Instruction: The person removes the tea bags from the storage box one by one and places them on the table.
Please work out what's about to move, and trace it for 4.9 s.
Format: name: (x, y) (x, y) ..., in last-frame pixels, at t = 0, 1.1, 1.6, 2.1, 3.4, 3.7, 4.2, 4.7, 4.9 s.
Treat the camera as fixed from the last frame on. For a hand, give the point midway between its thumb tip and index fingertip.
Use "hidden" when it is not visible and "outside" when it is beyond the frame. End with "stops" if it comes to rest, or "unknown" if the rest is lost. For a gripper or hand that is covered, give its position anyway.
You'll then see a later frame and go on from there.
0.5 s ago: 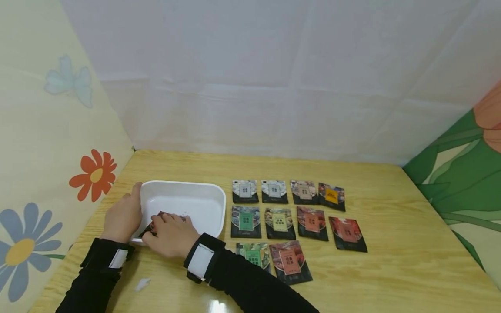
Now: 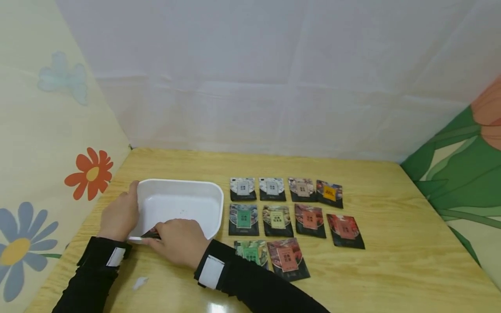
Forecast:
red and black tea bag: (153, 232) hidden (218, 244) (292, 254) (320, 263) (336, 266) stops
right hand: (161, 242) (187, 243) (225, 249) (301, 258) (314, 271) (277, 260) (215, 257) (184, 240) (185, 237)

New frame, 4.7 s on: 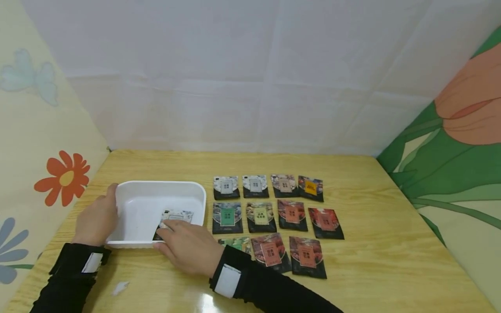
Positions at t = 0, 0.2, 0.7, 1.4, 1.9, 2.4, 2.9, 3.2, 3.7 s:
white and black tea bag: (175, 222) (175, 221) (172, 224) (164, 241) (225, 248) (301, 259) (335, 256) (339, 263) (343, 266)
right hand: (166, 241) (168, 238) (165, 234) (172, 248) (237, 245) (313, 257) (348, 261) (350, 268) (345, 274)

